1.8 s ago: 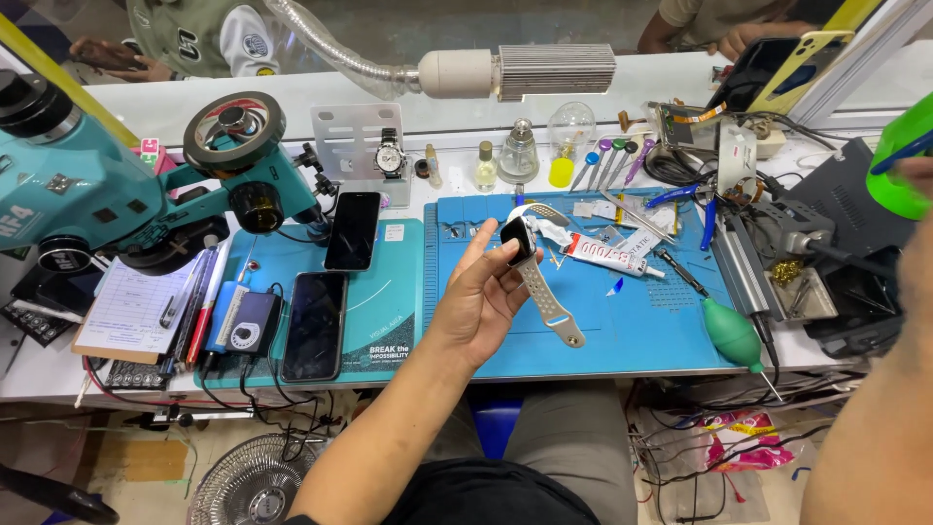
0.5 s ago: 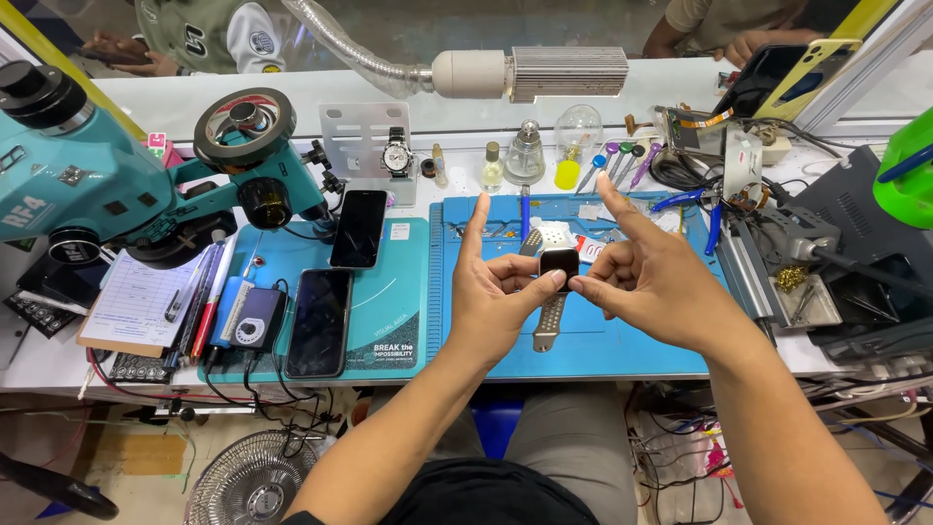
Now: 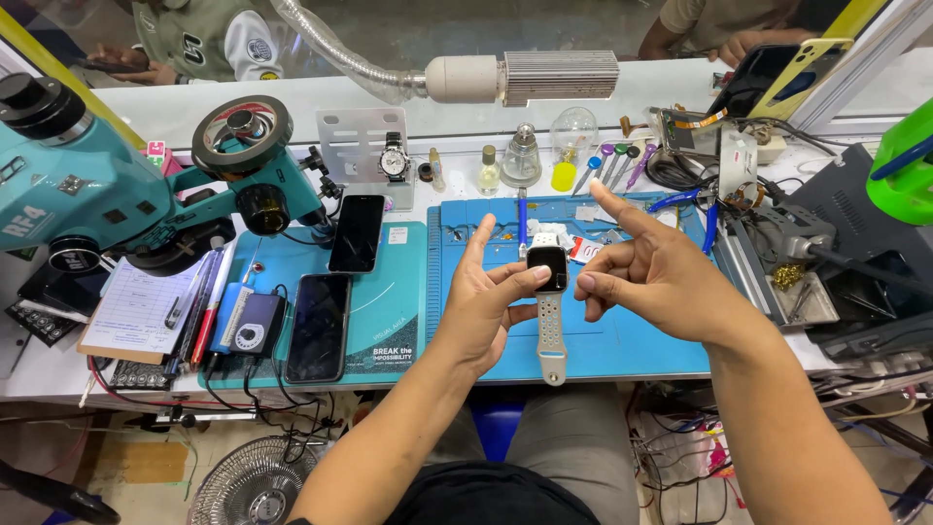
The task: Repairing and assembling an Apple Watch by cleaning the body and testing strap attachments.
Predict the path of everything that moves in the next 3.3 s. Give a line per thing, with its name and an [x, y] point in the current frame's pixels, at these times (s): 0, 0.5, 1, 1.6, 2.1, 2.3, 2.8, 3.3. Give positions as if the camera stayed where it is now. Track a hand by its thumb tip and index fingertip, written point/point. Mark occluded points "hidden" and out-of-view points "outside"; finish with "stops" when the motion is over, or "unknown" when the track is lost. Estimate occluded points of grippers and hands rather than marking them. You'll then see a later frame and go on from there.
Apple Watch body with black screen: [547, 270] [551, 269] [557, 277] [552, 277] [555, 302] [557, 310] [568, 263] [547, 273]
long white perforated watch strap: [545, 239] [553, 237] [569, 227] [570, 236] [548, 258] [556, 271] [574, 301] [572, 323]
short white watch strap with pin: [551, 338] [554, 349] [574, 361] [561, 359] [572, 280] [598, 298] [526, 213] [508, 214]
left hand: [544, 272]/[490, 214] [543, 270]/[513, 228] [547, 282]/[544, 233] [541, 279]/[543, 243] [552, 310]/[519, 193] [554, 317]/[555, 204] [542, 285]/[488, 264] [540, 261]/[539, 254]
right hand: [584, 283]/[591, 180] [580, 285]/[595, 177] [572, 287]/[605, 160] [558, 289]/[575, 188] [605, 306]/[597, 209] [575, 317]/[549, 244] [587, 273]/[632, 210] [564, 290]/[583, 245]

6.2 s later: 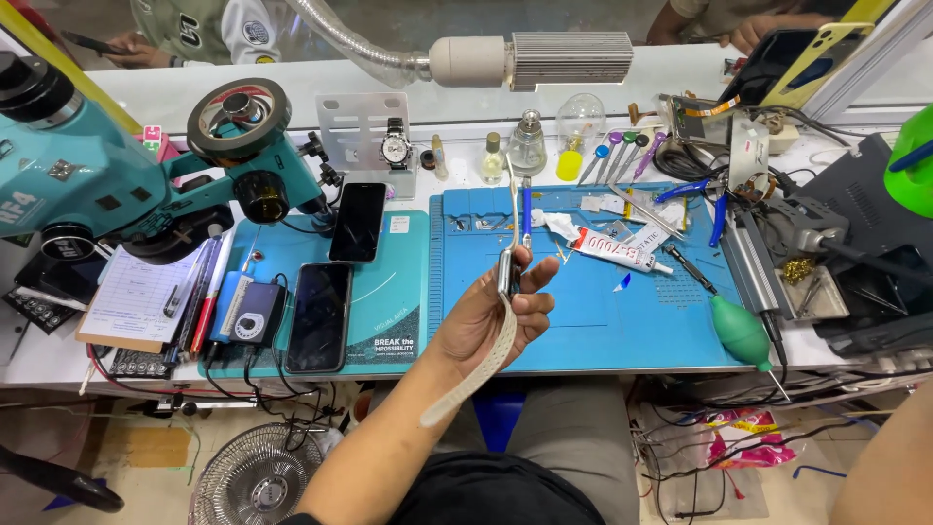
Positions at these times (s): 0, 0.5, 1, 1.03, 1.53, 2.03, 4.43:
Apple Watch body with black screen: [507, 276] [566, 284] [559, 285] [559, 285] [567, 293] [582, 315] [536, 255]
long white perforated watch strap: [477, 372] [572, 310] [563, 311] [563, 311] [572, 319] [620, 369] [564, 266]
short white watch strap with pin: [513, 207] [554, 232] [547, 222] [547, 221] [552, 244] [578, 248] [490, 219]
left hand: [501, 267]/[524, 254] [565, 276]/[554, 269] [560, 275]/[551, 270] [561, 275]/[550, 270] [569, 295]/[554, 275] [581, 305]/[584, 292] [537, 250]/[517, 252]

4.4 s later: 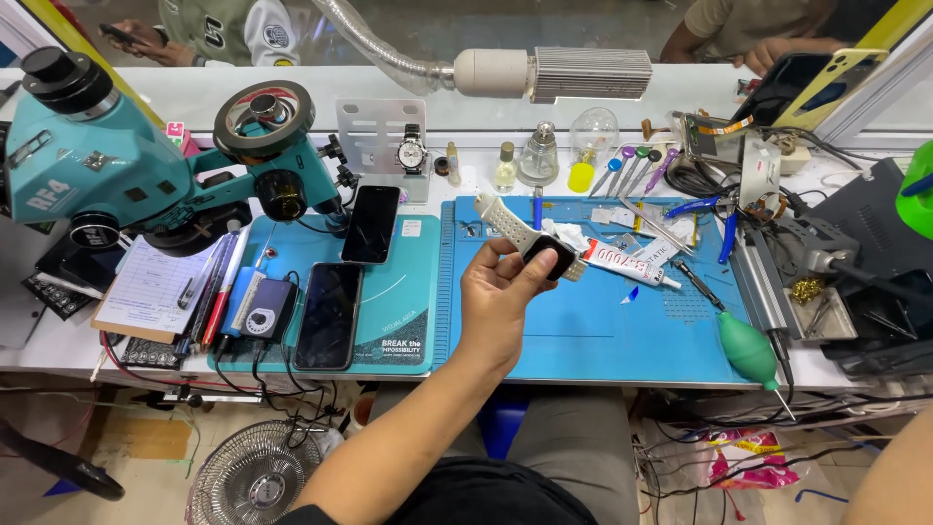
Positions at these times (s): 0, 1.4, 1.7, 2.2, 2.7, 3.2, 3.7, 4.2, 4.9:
Apple Watch body with black screen: [548, 258] [595, 318] [599, 318] [572, 289] [573, 305] [565, 308] [565, 312] [548, 294] [560, 276]
long white perforated watch strap: [576, 270] hidden [575, 350] [578, 353] [594, 351] [577, 381] [557, 386] [561, 394] [591, 340]
short white watch strap with pin: [504, 220] [628, 255] [634, 252] [579, 260] [606, 246] [604, 255] [602, 265] [585, 236] [575, 234]
left hand: [550, 252]/[529, 254] [602, 324]/[576, 245] [602, 323]/[583, 273] [570, 281]/[556, 282] [567, 298]/[556, 288] [556, 297]/[550, 288] [559, 304]/[550, 293] [543, 276]/[548, 281] [556, 265]/[569, 266]
right hand: [901, 191]/[913, 170] [605, 291]/[636, 242] [613, 288]/[650, 238] [673, 247]/[683, 222] [627, 302]/[627, 302] [611, 295]/[608, 287] [609, 297]/[608, 291] [616, 320]/[605, 278] [638, 287]/[637, 299]

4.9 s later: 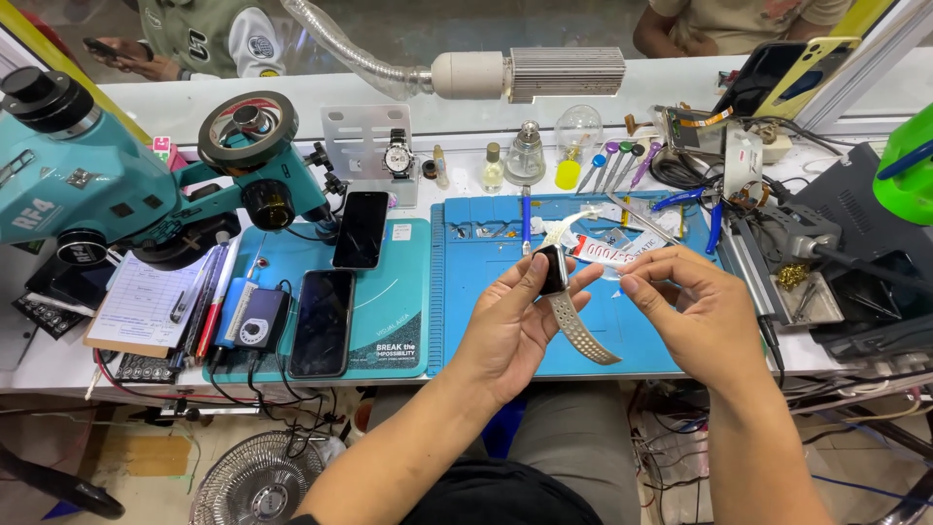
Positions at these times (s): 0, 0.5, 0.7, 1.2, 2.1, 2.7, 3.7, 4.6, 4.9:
Apple Watch body with black screen: [550, 271] [527, 258] [534, 260] [545, 271] [513, 258] [507, 258] [527, 277] [506, 301] [499, 313]
long white perforated watch strap: [582, 332] [569, 279] [582, 283] [602, 324] [629, 328] stops
short white watch strap with pin: [563, 229] [511, 222] [522, 218] [519, 229] [465, 236] [450, 245] [497, 247] [516, 231] [510, 236]
left hand: [544, 261]/[558, 261] [517, 250]/[527, 243] [525, 251]/[530, 250] [541, 264]/[545, 262] [509, 250]/[501, 257] [502, 249]/[487, 261] [508, 262]/[520, 268] [497, 279]/[515, 287] [498, 314]/[505, 301]
right hand: [627, 280]/[626, 291] [660, 263]/[651, 267] [583, 296]/[617, 274] [585, 275]/[623, 255] [585, 257]/[586, 274] [539, 256]/[556, 270] [538, 286]/[557, 290] [516, 321]/[585, 295] [497, 343]/[567, 346]

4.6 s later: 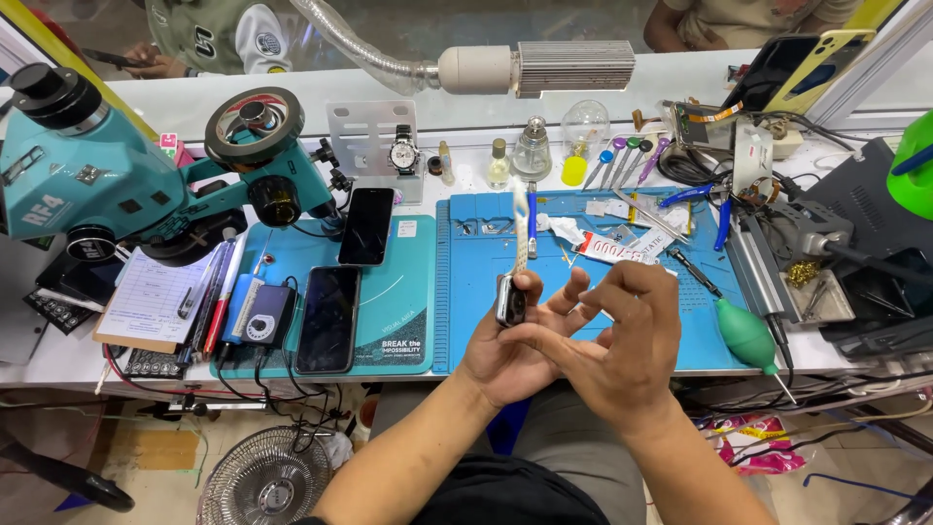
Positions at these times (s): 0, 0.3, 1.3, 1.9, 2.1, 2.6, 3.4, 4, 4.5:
Apple Watch body with black screen: [510, 300] [503, 313] [511, 289] [564, 285] [562, 288] [561, 289] [558, 291] [554, 305] [556, 308]
short white watch strap with pin: [520, 229] [514, 234] [503, 219] [604, 243] [591, 268] [585, 277] [577, 290] hidden hidden
left hand: [501, 278]/[519, 285] [502, 313]/[508, 300] [506, 276]/[520, 262] [574, 283]/[579, 255] [574, 287]/[577, 276] [574, 289]/[580, 277] [559, 268]/[573, 278] [561, 264]/[556, 289] [560, 266]/[558, 291]
right hand: [520, 320]/[590, 295] [501, 343]/[572, 346] [525, 310]/[514, 304] [618, 253]/[600, 224] [589, 271]/[588, 275] [588, 278]/[600, 306] [583, 280]/[584, 311] [564, 305]/[565, 333] [567, 313]/[565, 335]

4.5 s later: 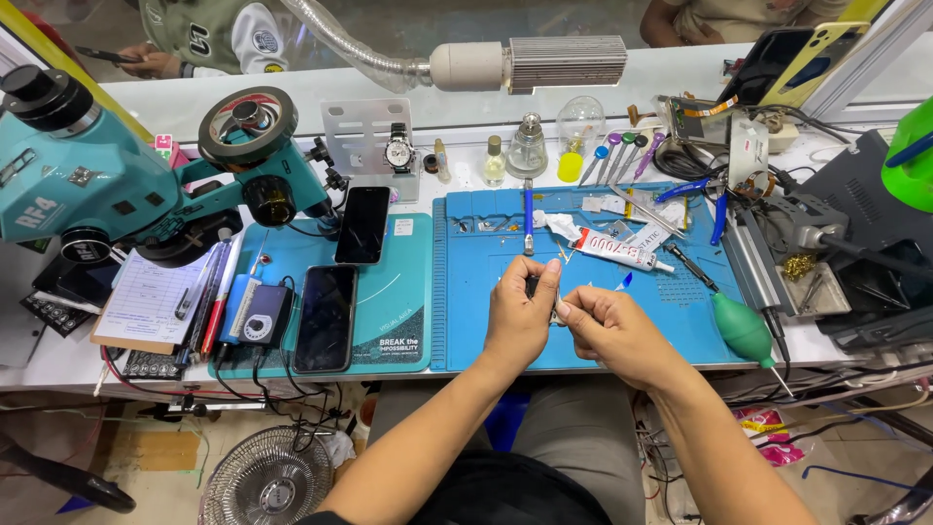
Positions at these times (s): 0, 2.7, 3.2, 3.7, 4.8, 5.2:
Apple Watch body with black screen: [551, 303] [532, 270] [535, 275] [530, 283] [543, 313] [558, 340]
left hand: [554, 262]/[552, 286] [555, 271]/[535, 258] [542, 261]/[532, 267] [544, 268]/[530, 277] [547, 291]/[540, 303] [564, 315]/[564, 326]

